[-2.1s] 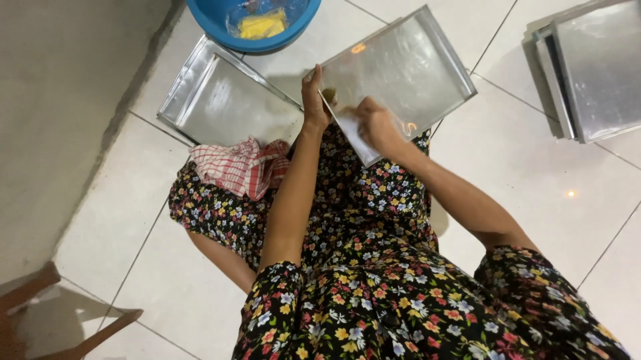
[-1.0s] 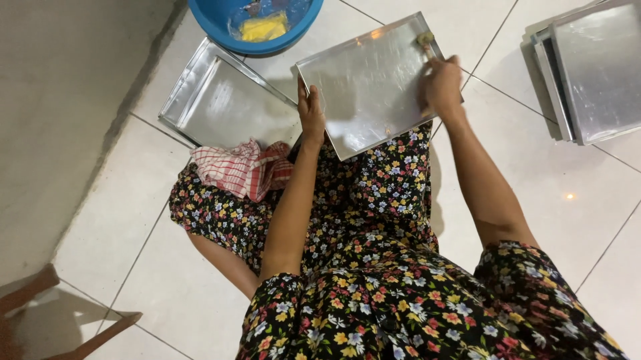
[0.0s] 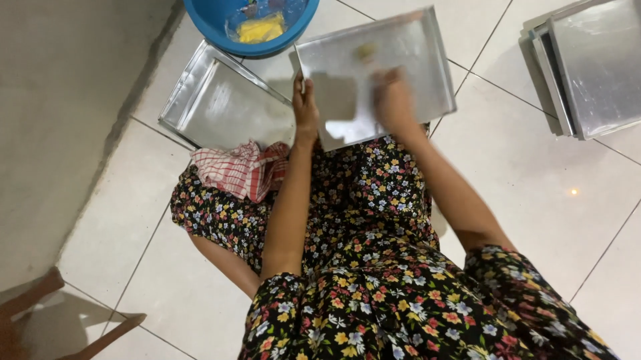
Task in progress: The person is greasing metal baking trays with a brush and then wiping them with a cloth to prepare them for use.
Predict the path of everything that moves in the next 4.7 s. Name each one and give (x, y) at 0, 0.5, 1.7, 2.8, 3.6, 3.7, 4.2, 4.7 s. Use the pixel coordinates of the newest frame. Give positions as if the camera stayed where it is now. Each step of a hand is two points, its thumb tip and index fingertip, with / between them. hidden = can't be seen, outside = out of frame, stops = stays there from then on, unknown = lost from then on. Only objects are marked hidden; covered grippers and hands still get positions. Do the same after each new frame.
rectangular metal baking tray: (376, 78) (382, 86) (374, 81) (368, 77) (372, 67) (364, 75) (359, 67) (388, 110)
wooden-handled pastry brush: (381, 78) (373, 91) (443, 79) (429, 83) (384, 88) (345, 99) (364, 97) (363, 108)
left hand: (310, 82)/(303, 71) (316, 85)/(310, 72) (319, 86)/(306, 73) (316, 88)/(300, 71) (301, 109)/(312, 92) (320, 97)/(325, 96) (352, 92)/(315, 87) (346, 96)/(328, 75)
right hand: (377, 87)/(374, 85) (376, 94)/(370, 96) (435, 90)/(433, 79) (414, 93)/(417, 90) (374, 104)/(378, 89) (359, 103)/(360, 91) (357, 115)/(358, 96) (357, 110)/(353, 110)

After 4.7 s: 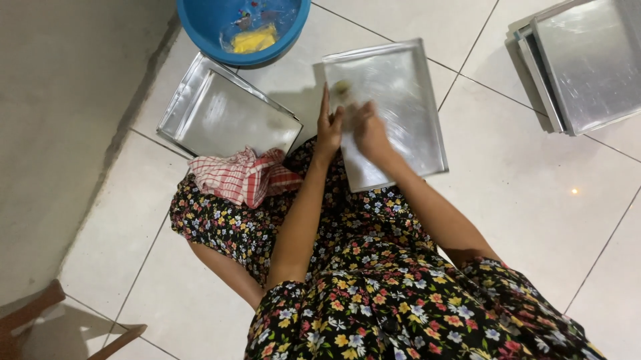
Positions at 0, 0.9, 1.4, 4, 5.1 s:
rectangular metal baking tray: (385, 115) (387, 111) (385, 104) (380, 86) (393, 84)
wooden-handled pastry brush: (361, 114) (399, 77) (367, 98) (420, 99) (385, 113)
left hand: (344, 103)/(325, 83) (347, 94)/(332, 71) (342, 87)/(330, 66) (335, 111)/(330, 94) (344, 102)/(339, 85)
right hand: (355, 116)/(350, 117) (395, 84)/(394, 76) (368, 95)/(368, 95) (406, 106)/(410, 102) (381, 121)/(380, 114)

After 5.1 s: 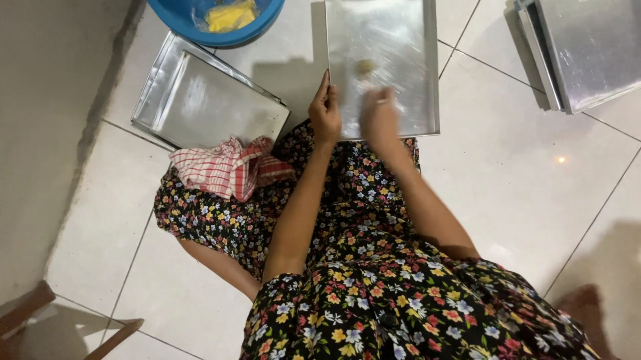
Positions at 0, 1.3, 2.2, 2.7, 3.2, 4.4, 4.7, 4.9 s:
rectangular metal baking tray: (382, 64) (384, 60) (392, 91) (390, 92) (386, 86) (404, 87) (398, 78) (406, 90)
wooden-handled pastry brush: (375, 95) (375, 97) (422, 66) (399, 78) (381, 91) (372, 61) (378, 136) (384, 64)
left hand: (332, 85)/(325, 67) (338, 91)/(328, 65) (327, 89)/(310, 70) (323, 80)/(309, 60) (319, 80)/(297, 63) (339, 88)/(337, 67) (328, 86)/(327, 67) (338, 94)/(334, 74)
right hand: (370, 104)/(369, 97) (367, 116)/(365, 100) (410, 74)/(414, 68) (389, 81)/(387, 78) (376, 100)/(376, 93) (368, 72)/(360, 55) (372, 131)/(363, 133) (378, 70)/(372, 65)

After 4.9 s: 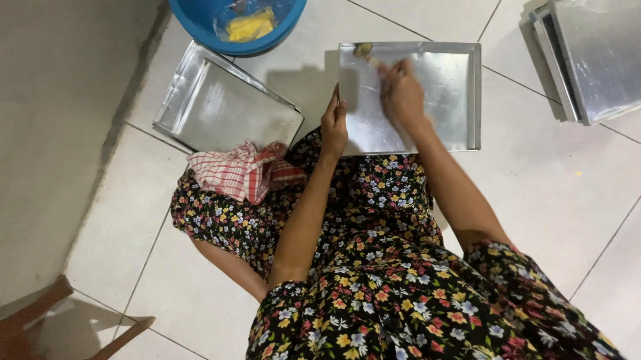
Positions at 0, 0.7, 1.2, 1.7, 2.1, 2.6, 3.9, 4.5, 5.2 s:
rectangular metal baking tray: (410, 98) (380, 79) (375, 81) (380, 77) (377, 72) (378, 73) (369, 72) (368, 72) (328, 61)
wooden-handled pastry brush: (388, 73) (406, 77) (398, 90) (377, 107) (350, 129) (355, 124) (368, 127) (394, 127) (397, 133)
left hand: (342, 102)/(338, 83) (322, 99)/(311, 80) (324, 101)/(306, 82) (318, 99)/(307, 85) (314, 101)/(307, 87) (326, 101)/(308, 84) (306, 92)/(301, 75) (300, 80)/(298, 67) (298, 91)/(278, 86)
right hand: (382, 79)/(376, 74) (398, 94)/(402, 86) (392, 106)/(389, 87) (375, 111)/(370, 106) (361, 126)/(352, 118) (368, 126)/(356, 116) (377, 124)/(354, 122) (377, 134)/(373, 123) (382, 130)/(380, 130)

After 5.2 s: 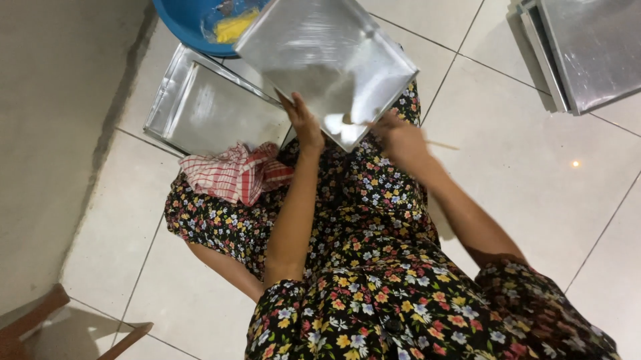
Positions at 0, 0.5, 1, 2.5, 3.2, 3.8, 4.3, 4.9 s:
rectangular metal baking tray: (327, 60) (364, 78) (358, 78) (371, 94) (367, 84) (351, 91) (346, 83) (356, 79)
wooden-handled pastry brush: (397, 132) (373, 102) (413, 48) (425, 54) (336, 91) (398, 58) (407, 71) (352, 127)
left hand: (296, 90)/(276, 85) (323, 97)/(301, 79) (322, 96)/(302, 74) (334, 110)/(318, 87) (330, 109)/(317, 85) (316, 115)/(300, 95) (307, 105)/(291, 82) (303, 97)/(299, 71)
right hand: (381, 130)/(380, 130) (367, 109)/(375, 107) (407, 51)/(403, 46) (411, 57)/(411, 46) (338, 107)/(331, 91) (385, 62)/(389, 66) (397, 72)/(393, 85) (346, 131)/(335, 119)

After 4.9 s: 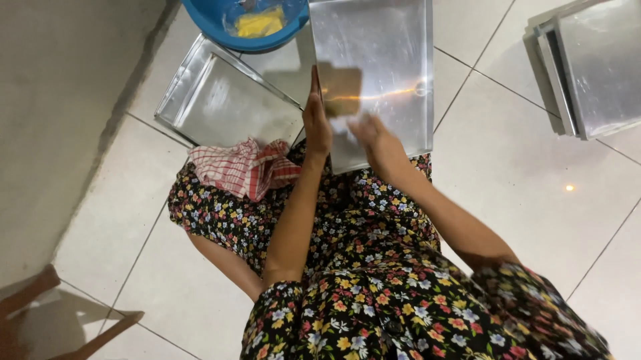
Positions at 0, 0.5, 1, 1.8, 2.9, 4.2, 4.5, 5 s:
rectangular metal baking tray: (373, 80) (390, 92) (377, 86) (370, 87) (366, 93) (528, 84) outside outside
wooden-handled pastry brush: (365, 128) (368, 48) (379, 80) (374, 50) (390, 81) (562, 146) (640, 148) outside
left hand: (318, 94)/(316, 69) (342, 104)/(331, 78) (329, 95)/(317, 71) (327, 99)/(311, 75) (327, 101)/(307, 79) (472, 103)/(471, 65) (456, 125)/(464, 105) (430, 131)/(436, 112)
right hand: (359, 131)/(348, 118) (365, 58)/(355, 42) (386, 90)/(376, 80) (372, 60)/(364, 59) (386, 93)/(386, 82) (564, 125)/(559, 129) outside outside

